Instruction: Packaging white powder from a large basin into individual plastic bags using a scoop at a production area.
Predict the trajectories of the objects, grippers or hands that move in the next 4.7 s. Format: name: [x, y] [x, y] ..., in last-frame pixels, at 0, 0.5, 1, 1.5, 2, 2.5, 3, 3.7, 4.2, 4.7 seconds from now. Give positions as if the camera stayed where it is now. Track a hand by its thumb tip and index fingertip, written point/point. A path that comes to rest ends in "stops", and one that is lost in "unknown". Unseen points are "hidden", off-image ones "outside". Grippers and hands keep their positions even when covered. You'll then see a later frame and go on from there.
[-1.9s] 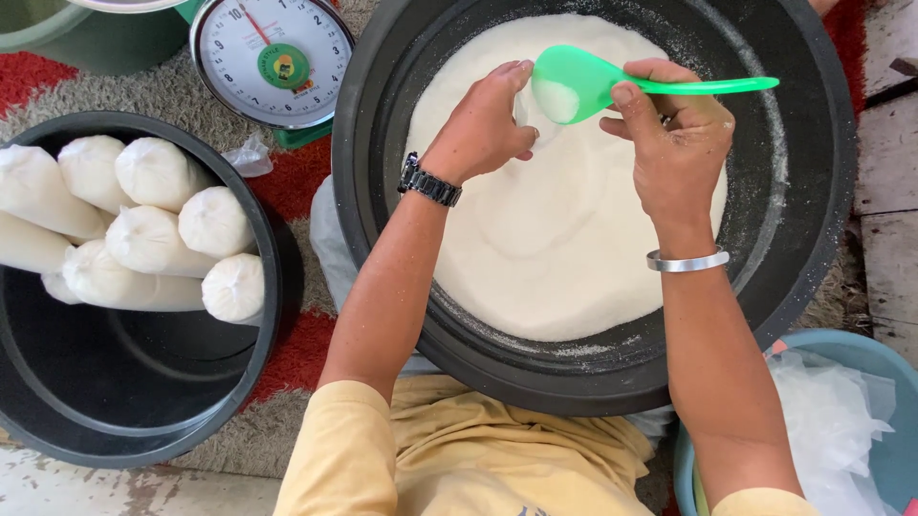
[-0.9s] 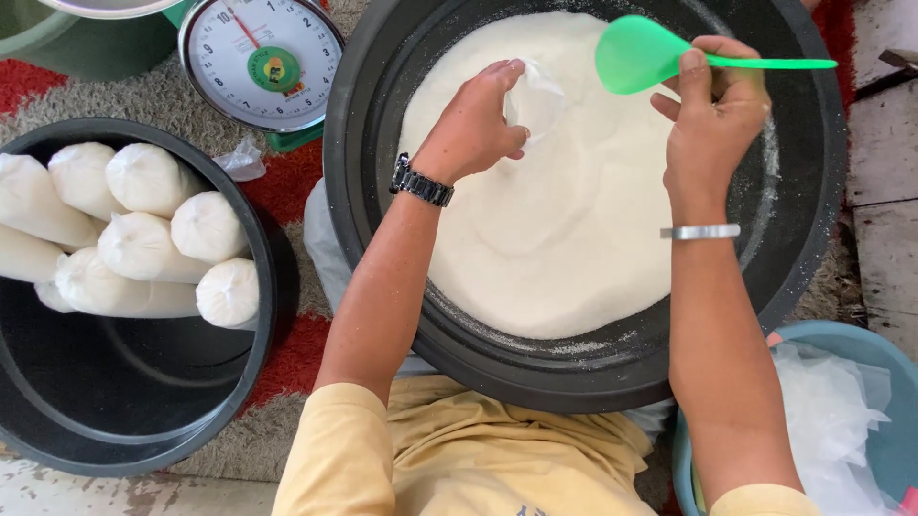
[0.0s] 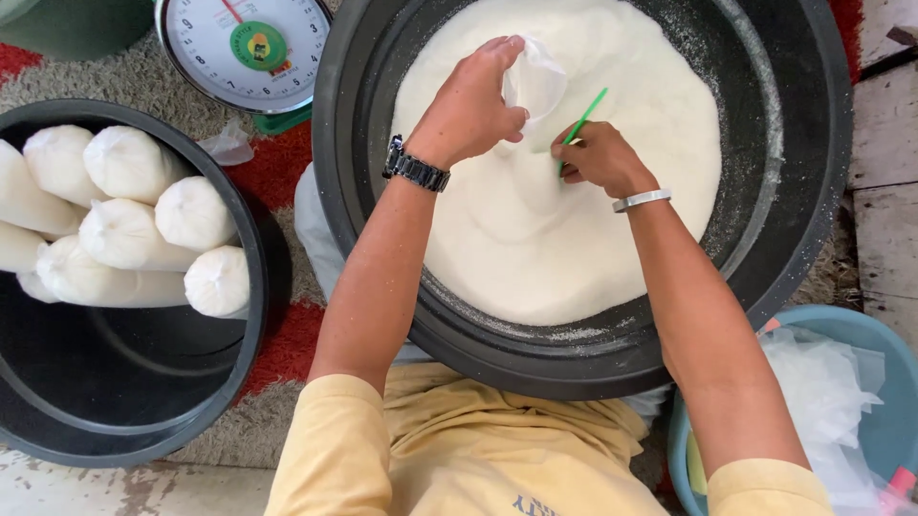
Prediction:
green plastic scoop: [565, 146] [545, 162] [613, 125] [632, 55] [607, 60] stops
right hand: [557, 154]/[555, 152] [536, 172]/[532, 172] [631, 106]/[622, 97] [663, 45]/[663, 35] [625, 53]/[631, 39] [622, 54]/[631, 39] [620, 55]/[630, 40] stops

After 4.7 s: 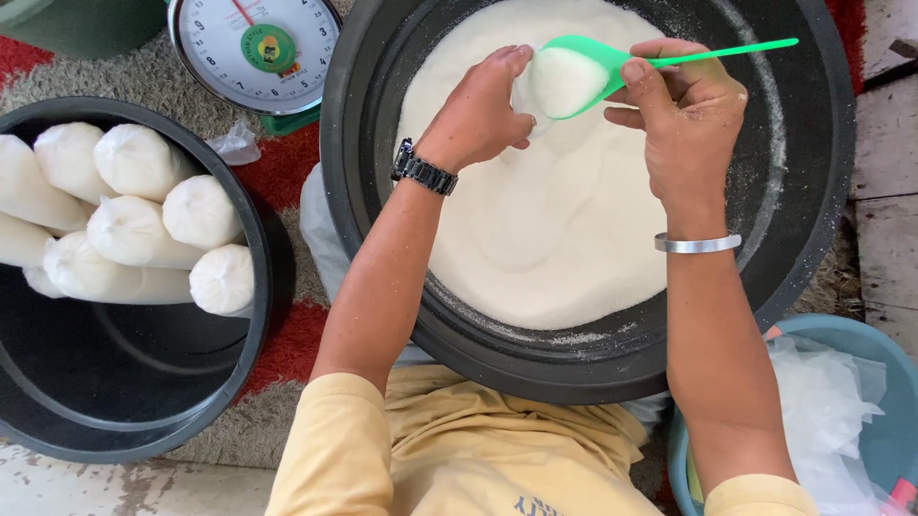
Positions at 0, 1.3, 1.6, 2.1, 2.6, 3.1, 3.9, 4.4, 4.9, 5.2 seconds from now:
green plastic scoop: [612, 69] [608, 69] [606, 71] [605, 71] [602, 75] [675, 66] [554, 166] [553, 176] [640, 120] [651, 73]
right hand: [622, 71]/[637, 50] [613, 70]/[624, 54] [608, 73]/[622, 53] [607, 75]/[620, 52] [601, 87]/[617, 61] [687, 57]/[695, 50] [547, 176]/[545, 178] [555, 174]/[550, 175] [658, 99]/[649, 93] [681, 59]/[676, 52]

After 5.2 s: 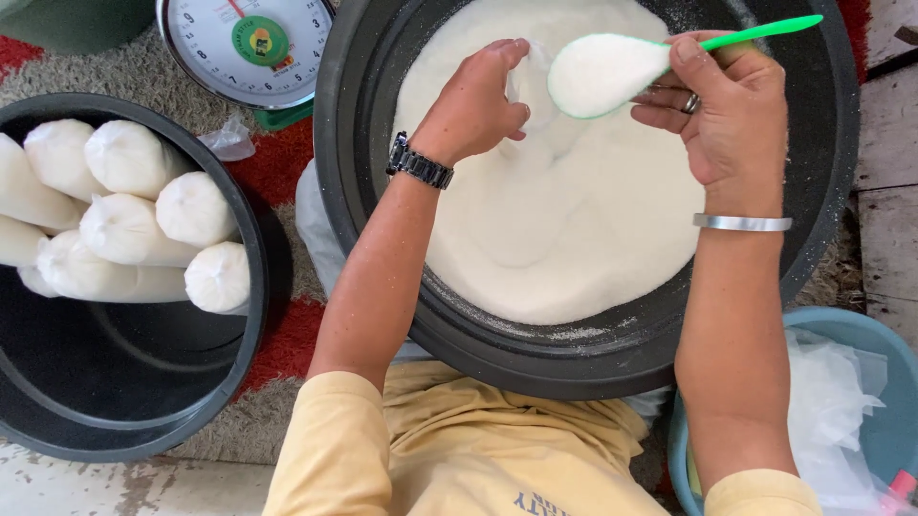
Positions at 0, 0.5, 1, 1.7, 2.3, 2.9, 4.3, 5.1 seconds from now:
green plastic scoop: [650, 62] [629, 58] [620, 61] [618, 61] [616, 61] [613, 61] [609, 62] [606, 63]
right hand: [681, 47]/[676, 40] [651, 47]/[652, 37] [639, 51]/[646, 39] [634, 56]/[642, 39] [632, 59]/[641, 40] [629, 59]/[640, 39] [623, 61]/[636, 39] [622, 63]/[634, 41]

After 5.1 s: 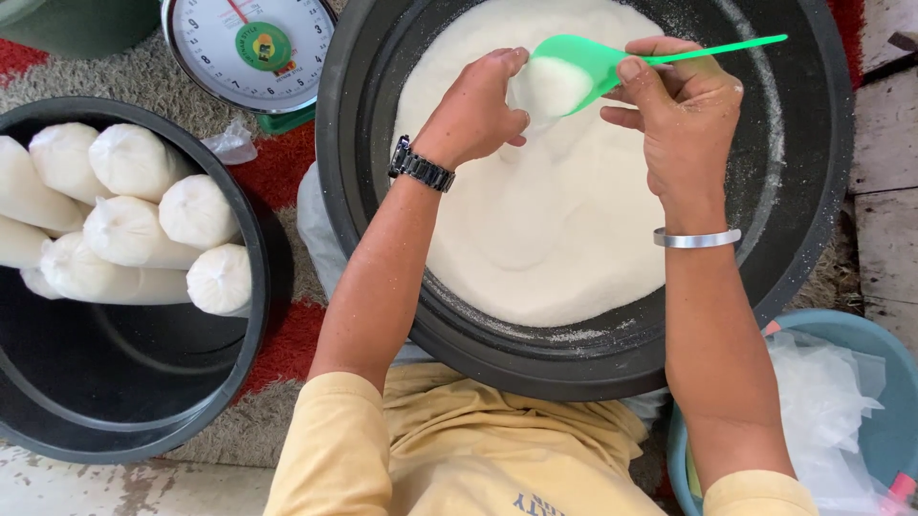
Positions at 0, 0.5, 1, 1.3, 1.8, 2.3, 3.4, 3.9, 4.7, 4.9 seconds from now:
green plastic scoop: [605, 67] [604, 68] [604, 68] [603, 67] [600, 68] [665, 44] [548, 173] [575, 156] [615, 72] [606, 74]
right hand: [621, 67]/[633, 46] [617, 69]/[631, 46] [618, 69]/[630, 44] [615, 71]/[628, 44] [608, 77]/[621, 50] [688, 40]/[698, 25] [543, 178]/[543, 180] [585, 146]/[579, 142] [637, 61]/[640, 51] [624, 69]/[628, 57]

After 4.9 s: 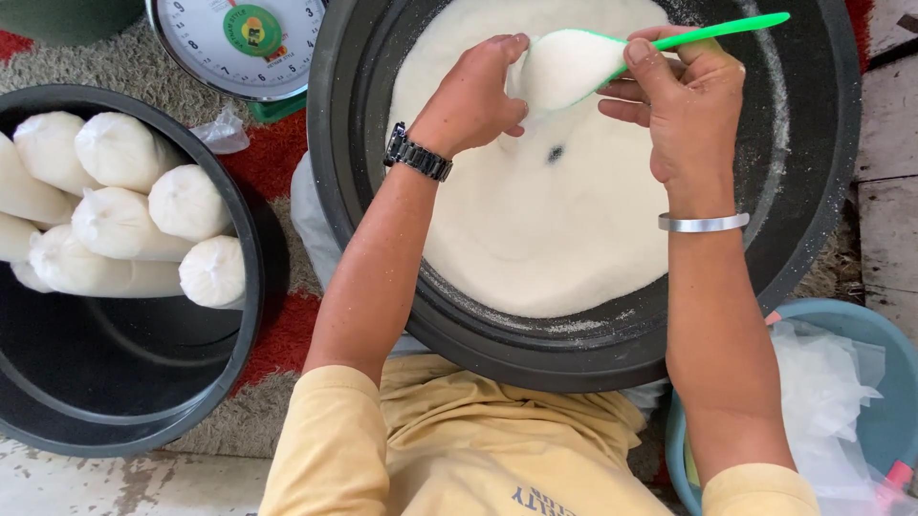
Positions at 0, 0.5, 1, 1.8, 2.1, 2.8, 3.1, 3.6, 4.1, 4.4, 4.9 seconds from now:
right hand: [631, 52]/[636, 39] [631, 50]/[637, 36] [629, 52]/[635, 34] [624, 54]/[632, 39] [628, 52]/[636, 36] [626, 54]/[634, 34] [621, 57]/[631, 36] [621, 56]/[630, 39] [620, 55]/[630, 38] [613, 58]/[627, 34] [605, 64]/[618, 34]

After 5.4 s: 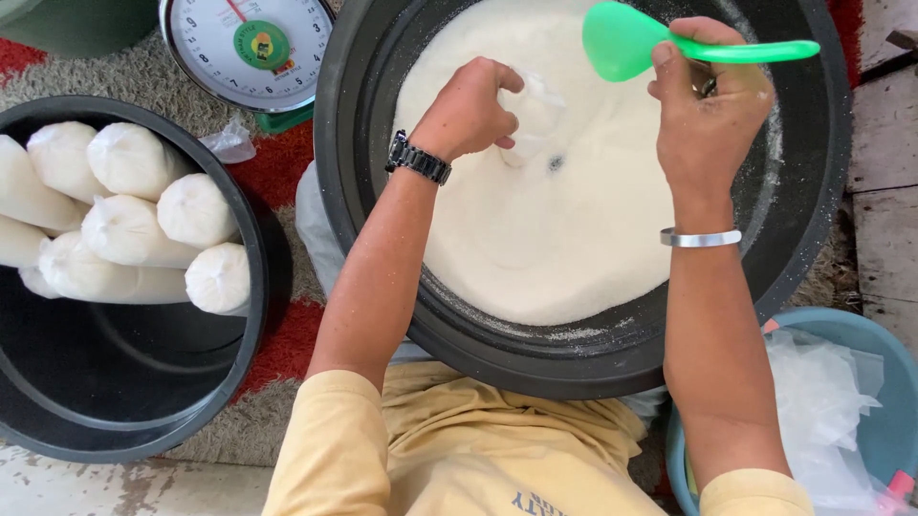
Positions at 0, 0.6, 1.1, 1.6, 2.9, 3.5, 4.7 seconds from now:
green plastic scoop: [658, 44] [593, 135] [552, 173] [628, 102] [603, 74] [601, 74] [651, 51]
left hand: [502, 128]/[513, 94] [494, 114]/[513, 54] [498, 122]/[520, 55] [500, 128]/[523, 56] [506, 132]/[521, 54] [504, 130]/[522, 55] [499, 119]/[515, 57]
right hand: [658, 49]/[673, 29] [595, 133]/[601, 124] [561, 165]/[559, 165] [662, 82]/[656, 71] [618, 70]/[627, 53] [615, 72]/[625, 54] [650, 59]/[658, 33]

